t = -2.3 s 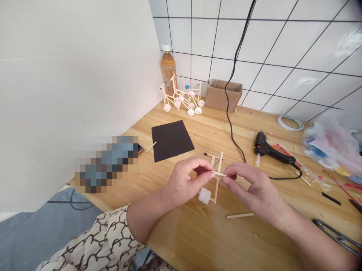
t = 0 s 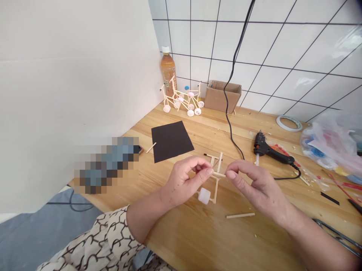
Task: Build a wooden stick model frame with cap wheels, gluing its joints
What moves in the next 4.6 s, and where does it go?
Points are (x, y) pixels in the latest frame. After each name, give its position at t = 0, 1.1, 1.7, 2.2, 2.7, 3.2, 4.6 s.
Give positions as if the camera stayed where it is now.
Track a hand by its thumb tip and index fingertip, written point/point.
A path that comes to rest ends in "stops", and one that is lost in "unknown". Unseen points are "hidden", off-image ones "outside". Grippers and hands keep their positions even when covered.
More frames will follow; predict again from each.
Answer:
wooden stick model frame with white cap: (216, 181) (212, 177) (212, 177) (212, 180) (220, 172) (233, 171) (232, 171)
left hand: (212, 170)/(212, 171) (204, 170)/(203, 171) (205, 175)/(202, 177) (211, 174)/(206, 175) (219, 168)/(212, 167) (231, 164)/(225, 163) (225, 165)/(227, 161)
right hand: (228, 172)/(229, 182) (247, 168)/(246, 177) (247, 188)/(248, 198) (259, 193)/(258, 203) (258, 194)/(255, 202) (251, 184)/(247, 176) (241, 174)/(241, 179)

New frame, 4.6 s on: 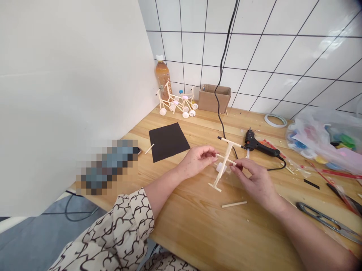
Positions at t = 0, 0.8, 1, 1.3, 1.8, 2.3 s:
wooden stick model frame with white cap: (224, 164) (225, 165) (225, 165) (223, 161) (224, 157) (226, 156)
left hand: (218, 160)/(220, 156) (219, 158)/(221, 156) (218, 157)/(221, 156) (217, 155)/(219, 153) (206, 144)/(207, 150) (214, 158)/(212, 157)

